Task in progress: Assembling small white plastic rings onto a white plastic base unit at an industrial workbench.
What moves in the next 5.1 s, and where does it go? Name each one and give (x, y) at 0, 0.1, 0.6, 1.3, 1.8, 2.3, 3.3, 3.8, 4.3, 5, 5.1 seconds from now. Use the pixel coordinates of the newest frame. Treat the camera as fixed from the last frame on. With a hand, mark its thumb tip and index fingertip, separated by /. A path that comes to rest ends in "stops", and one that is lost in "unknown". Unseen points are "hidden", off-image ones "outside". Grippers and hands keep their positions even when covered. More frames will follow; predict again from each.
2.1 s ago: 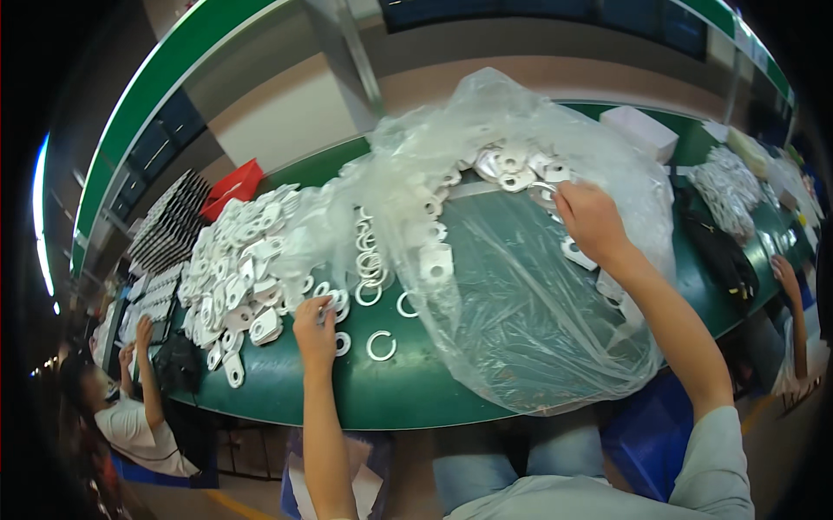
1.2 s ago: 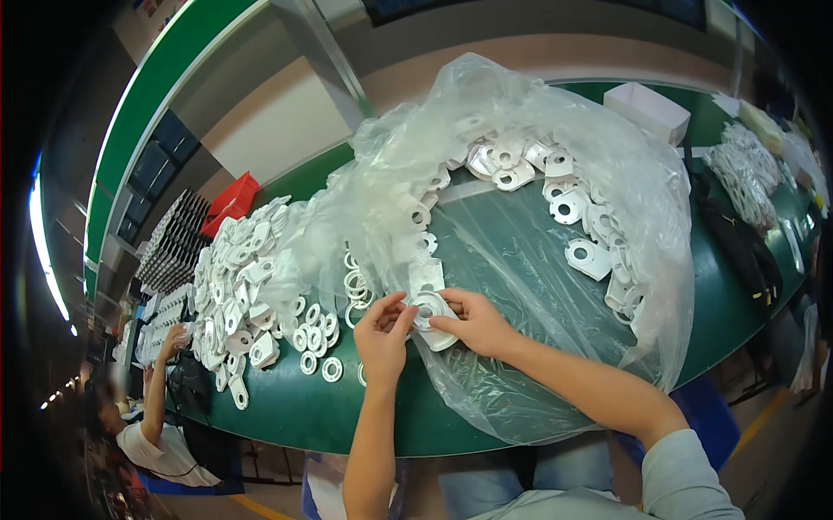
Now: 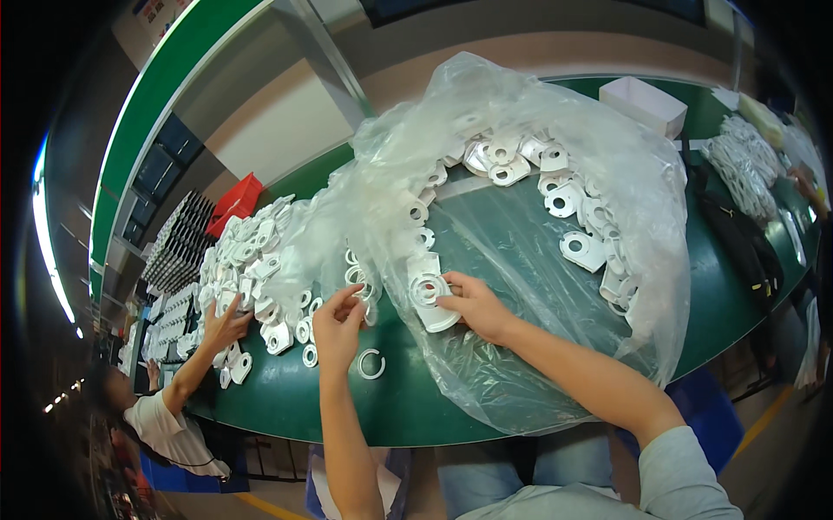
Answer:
white plastic base plate with hole: (433, 303) (436, 299) (432, 304) (434, 304) (435, 306) (436, 305) (438, 304) (434, 310) (453, 315) (265, 411) (267, 413)
white plastic C-shaped ring: (363, 290) (384, 306) (422, 293) (427, 294) (428, 295) (429, 296) (428, 295) (427, 296) hidden hidden hidden
left hand: (369, 304)/(367, 295) (386, 293)/(386, 284) (406, 287)/(406, 284) (411, 291)/(406, 294) (412, 295)/(406, 292) (408, 295)/(406, 290) (409, 296)/(414, 292) (411, 302)/(415, 289) (431, 298)/(429, 289) (244, 406)/(248, 405) (247, 409)/(251, 409)
right hand: (438, 297)/(428, 286) (440, 306)/(430, 283) (439, 314)/(426, 285) (433, 310)/(425, 285) (435, 308)/(428, 289) (437, 308)/(429, 289) (434, 293)/(426, 293) (429, 299)/(427, 309) (446, 290)/(445, 308) (453, 288)/(450, 313) (453, 288)/(451, 313)

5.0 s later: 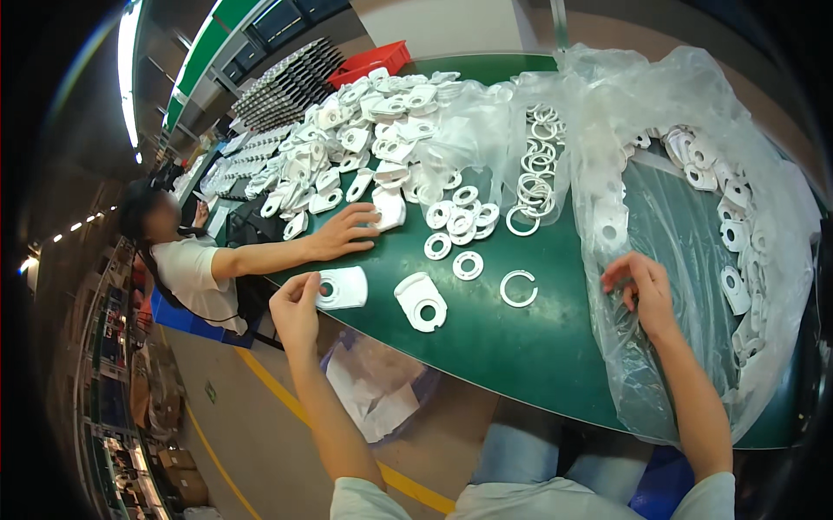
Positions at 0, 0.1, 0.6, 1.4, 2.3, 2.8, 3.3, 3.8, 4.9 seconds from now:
white plastic base plate with hole: (341, 287) (337, 289) (358, 247) (358, 247) (358, 247) (358, 247) hidden hidden hidden
white plastic base plate with hole: (420, 302) (420, 302) (435, 294) outside outside outside outside (569, 498) (571, 482)
left hand: (318, 273)/(321, 273) (316, 277)/(318, 277) (425, 322)/(430, 313) outside/(530, 519) outside outside outside (553, 519)/(555, 506) (555, 509)/(562, 495)
right hand: (633, 254)/(611, 275) (632, 254)/(612, 277) (638, 243)/(620, 263) outside/(538, 485) outside/(545, 507) outside/(538, 511) outside/(536, 503) (545, 518)/(555, 479) (560, 494)/(555, 480)

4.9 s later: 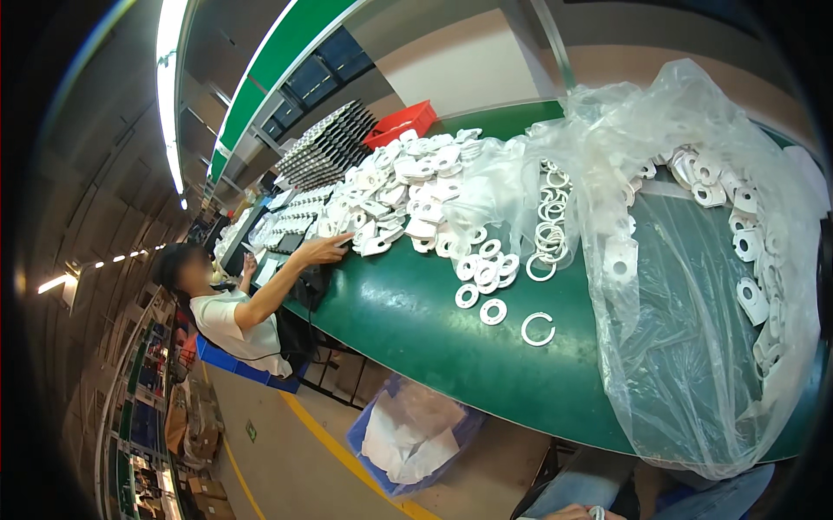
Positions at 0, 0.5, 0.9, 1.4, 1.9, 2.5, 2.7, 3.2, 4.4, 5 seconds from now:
white plastic base plate with hole: (597, 513) (602, 509) (601, 508) hidden hidden (601, 513) (652, 516) (646, 312) (635, 315) (633, 318)
white plastic C-shaped ring: hidden hidden hidden hidden hidden (541, 398) (508, 342) (490, 343) (489, 343) (616, 291)
flat white plastic washer ring: (493, 312) (493, 312) (493, 312) (493, 312) (493, 312) (493, 312) (493, 312) (492, 304) (635, 301) (633, 300)
left hand: outside outside outside/(594, 519) outside/(587, 519) outside (529, 424)/(542, 412) (492, 370)/(506, 357) (488, 316)/(485, 305) (485, 362)/(489, 351) (609, 310)/(623, 299)
right hand: outside/(587, 516) (605, 513)/(592, 511) (605, 510)/(596, 508) (600, 509)/(591, 509) (598, 509)/(589, 509) outside/(594, 514) (672, 505)/(629, 491) (659, 291)/(632, 283) (642, 332)/(623, 288) (645, 301)/(621, 293)

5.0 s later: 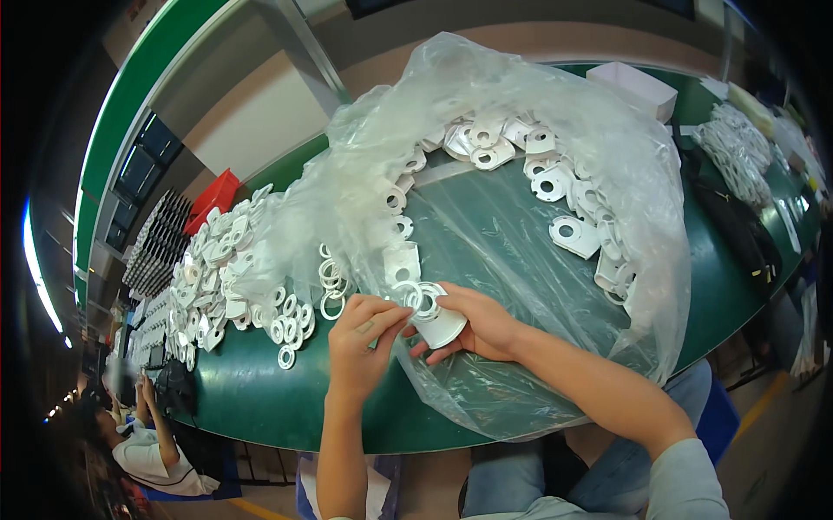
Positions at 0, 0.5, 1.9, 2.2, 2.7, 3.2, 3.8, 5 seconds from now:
white plastic base plate with hole: (435, 316) (433, 316) (437, 314) (440, 311) (443, 314) (441, 319) (446, 330) (449, 336)
white plastic C-shaped ring: (407, 298) (413, 296) (425, 300) (435, 299) (438, 301) (434, 306) (435, 314) (438, 331)
flat white plastic washer ring: (426, 300) (424, 301) (428, 299) (434, 298) (436, 301) (432, 305) hidden (439, 329)
left hand: (400, 322)/(405, 308) (402, 331)/(422, 308) (387, 306)/(391, 286) (407, 297)/(415, 290) (419, 307)/(426, 299) (424, 312)/(422, 291) (425, 324)/(425, 306) (424, 329)/(428, 312)
right hand: (438, 296)/(413, 298) (438, 291)/(415, 301) (436, 304)/(416, 290) (441, 305)/(421, 283) (443, 307)/(425, 289) (440, 308)/(427, 303) (438, 316)/(429, 321) (441, 317)/(440, 330)

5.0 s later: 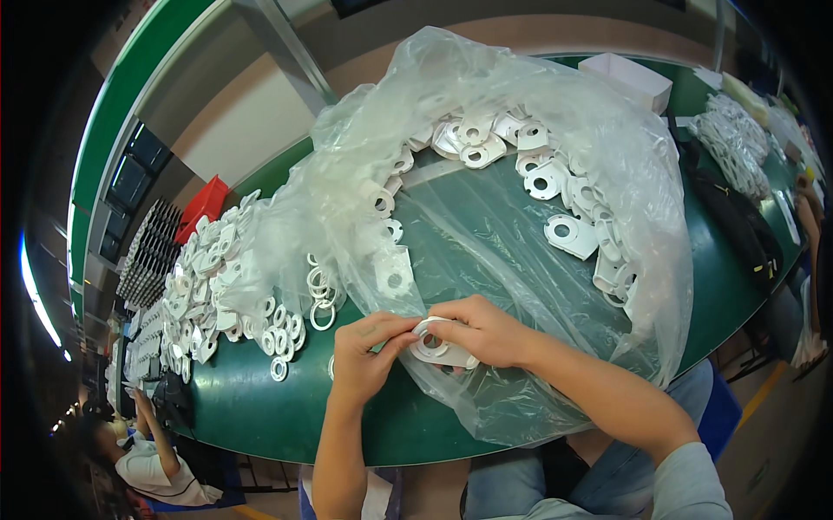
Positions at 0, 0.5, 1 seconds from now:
white plastic base plate with hole: (442, 344) (426, 327) (426, 347)
white plastic C-shaped ring: (431, 338) (422, 320) (423, 346)
left hand: (416, 338)/(420, 320) (411, 330)/(406, 317) (413, 345)/(408, 334)
right hand: (433, 325)/(433, 338) (439, 328)/(431, 312) (436, 347)/(428, 335)

